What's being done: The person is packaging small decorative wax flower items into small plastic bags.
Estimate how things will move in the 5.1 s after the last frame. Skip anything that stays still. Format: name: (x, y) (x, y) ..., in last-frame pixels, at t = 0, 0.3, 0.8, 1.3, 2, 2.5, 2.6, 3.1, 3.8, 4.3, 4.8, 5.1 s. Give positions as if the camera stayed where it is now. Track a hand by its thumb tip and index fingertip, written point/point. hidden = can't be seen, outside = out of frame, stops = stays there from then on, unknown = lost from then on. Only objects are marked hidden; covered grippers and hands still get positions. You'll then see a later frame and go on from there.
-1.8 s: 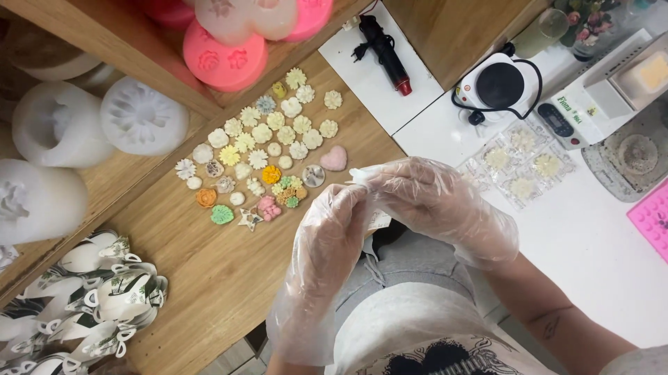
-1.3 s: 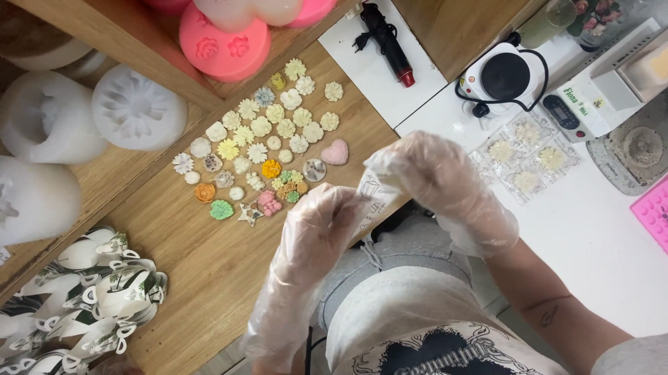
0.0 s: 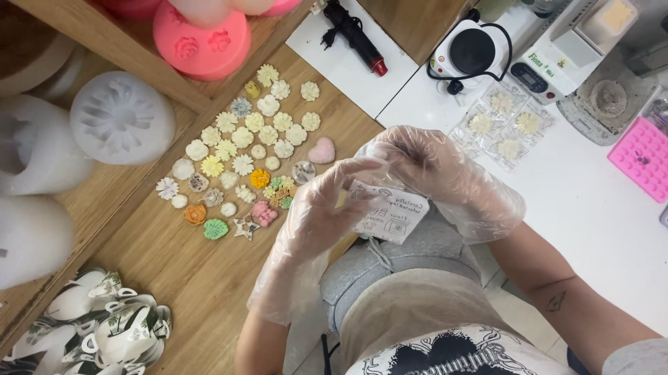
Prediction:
small printed plastic bag: (388, 206) (394, 194) (388, 193) (364, 167) (322, 186) (314, 200) (317, 199) (305, 196) (290, 285) (281, 293) (266, 238) (252, 237)
pale yellow wax flower: (268, 75) (268, 75) (268, 75) (268, 75) (268, 75) (268, 75) (268, 75) hidden hidden hidden (330, 170) (281, 272)
left hand: (375, 195)/(376, 166) (383, 208)/(385, 195) (377, 201)/(375, 194) (346, 206)/(256, 175) (281, 171)/(294, 162) (276, 203)/(281, 182) (281, 205)/(283, 177) (268, 206)/(272, 184) (255, 312)/(254, 288) (244, 323)/(245, 298) (224, 257)/(229, 234) (203, 257)/(212, 230)
right hand: (388, 157)/(380, 155) (386, 152)/(381, 154) (391, 199)/(373, 169) (385, 160)/(389, 147) (353, 197)/(371, 181) (347, 246)/(338, 191) (341, 249)/(326, 196) (334, 229)/(319, 192) (276, 78)/(270, 62) (291, 55)/(289, 43) (341, 146)/(330, 140) (308, 233)/(302, 217)

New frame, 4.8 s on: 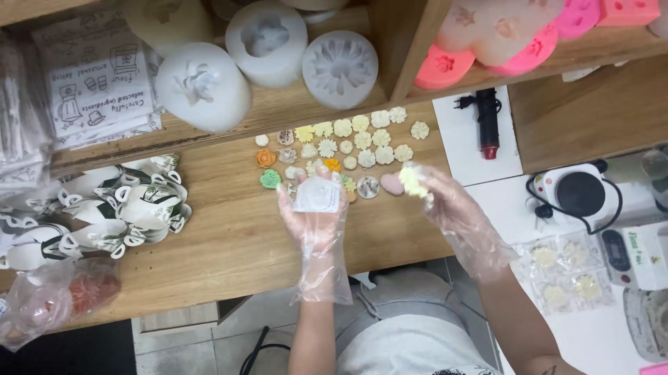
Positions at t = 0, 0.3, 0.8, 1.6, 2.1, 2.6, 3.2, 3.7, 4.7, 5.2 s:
small printed plastic bag: (317, 197) (315, 187) (308, 180) (348, 179) (363, 162) (359, 174) (353, 199) (368, 201) (364, 231) (366, 235)
pale yellow wax flower: (413, 181) (351, 219) (319, 194) (346, 180) (370, 160) (365, 171) (357, 193) (360, 197) hidden hidden
left hand: (275, 187)/(295, 173) (268, 173)/(293, 158) (267, 165)/(287, 143) (313, 157)/(333, 124) (348, 160)/(373, 139) (344, 170)/(356, 160) (343, 192)/(363, 183) (341, 214)/(341, 182) (328, 210)/(339, 197) (328, 216)/(339, 214)
right hand: (424, 173)/(416, 163) (365, 213)/(364, 200) (342, 217)/(352, 184) (375, 200)/(391, 196) (379, 188)/(410, 166) (385, 189)/(397, 177) (398, 220)/(390, 195) (381, 215)/(376, 200) (389, 194)/(386, 194) (393, 181)/(388, 189)

